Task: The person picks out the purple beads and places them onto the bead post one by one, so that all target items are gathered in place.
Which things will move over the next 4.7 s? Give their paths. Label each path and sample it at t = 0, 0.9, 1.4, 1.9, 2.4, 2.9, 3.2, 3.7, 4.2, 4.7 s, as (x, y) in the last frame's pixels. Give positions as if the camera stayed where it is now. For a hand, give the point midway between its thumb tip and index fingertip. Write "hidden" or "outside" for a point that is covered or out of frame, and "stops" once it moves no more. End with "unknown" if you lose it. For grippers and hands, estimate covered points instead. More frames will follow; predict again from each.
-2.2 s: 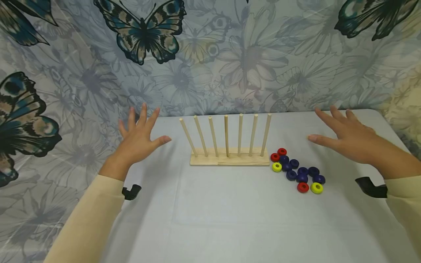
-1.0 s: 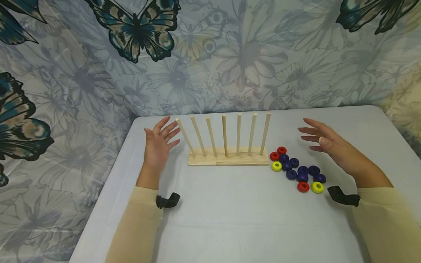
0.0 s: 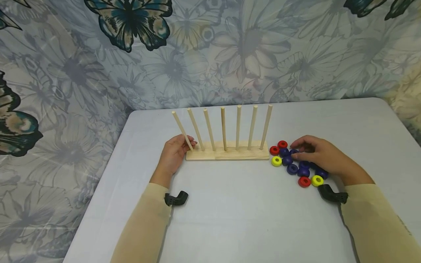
purple bead: (294, 153) (294, 148) (293, 145) (293, 141) (291, 138) (290, 135) (291, 132) (283, 117) (271, 111) (277, 106)
right hand: (297, 151) (299, 149) (298, 146) (298, 141) (297, 139) (296, 136) (297, 133) (290, 120) (278, 113) (283, 107)

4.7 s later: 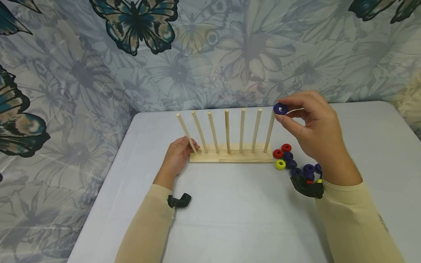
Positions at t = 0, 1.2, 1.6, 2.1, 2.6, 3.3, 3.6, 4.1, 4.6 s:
purple bead: (281, 109) (275, 108) (268, 134) (264, 151) stops
right hand: (287, 110) (280, 109) (278, 111) (279, 111) (289, 107) (315, 97) (322, 104) (336, 115) (336, 131)

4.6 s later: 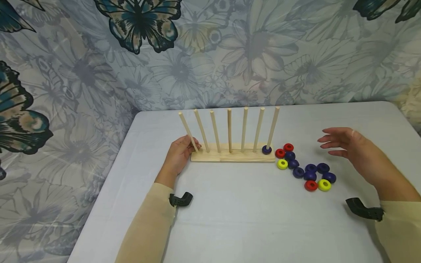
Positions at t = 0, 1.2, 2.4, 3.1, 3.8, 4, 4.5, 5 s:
purple bead: (323, 168) (322, 168) (326, 156) (327, 155) (327, 153) (328, 153) (327, 151) (322, 149)
right hand: (339, 131) (328, 159) (331, 156) (331, 155) (332, 154) (331, 154) (330, 152) (326, 149)

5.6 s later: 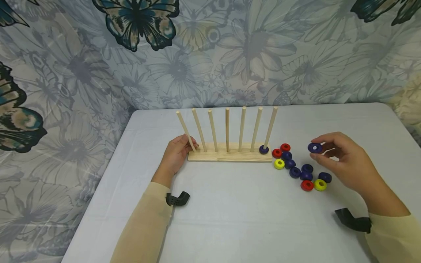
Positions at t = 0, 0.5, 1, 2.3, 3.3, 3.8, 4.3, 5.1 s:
purple bead: (315, 148) (309, 149) (295, 153) (286, 118) (278, 108) (277, 106) (265, 146) (265, 146)
right hand: (320, 150) (314, 153) (300, 157) (291, 119) (284, 108) (283, 109) (282, 110) (300, 110)

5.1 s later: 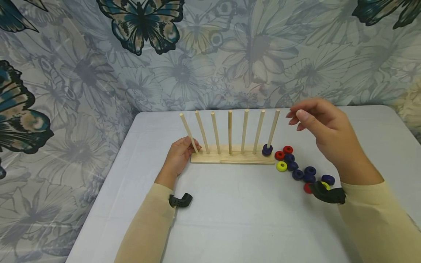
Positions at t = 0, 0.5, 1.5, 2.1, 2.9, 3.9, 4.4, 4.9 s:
purple bead: (328, 180) (328, 180) (328, 180) (328, 180) (329, 180) (326, 171) (330, 169) (332, 166)
right hand: (302, 113) (322, 116) (336, 137) (335, 150) (331, 167) (333, 171) (334, 168) (336, 167)

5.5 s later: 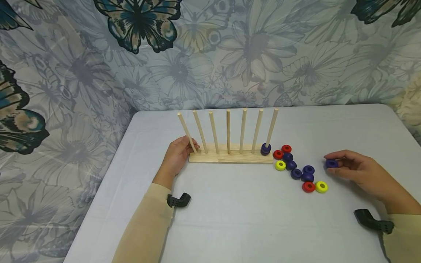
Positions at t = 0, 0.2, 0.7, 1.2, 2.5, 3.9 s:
purple bead: (332, 164) (330, 164) (329, 163) (329, 159) (319, 154) (284, 119)
right hand: (334, 164) (333, 164) (333, 164) (333, 160) (322, 157) (287, 122)

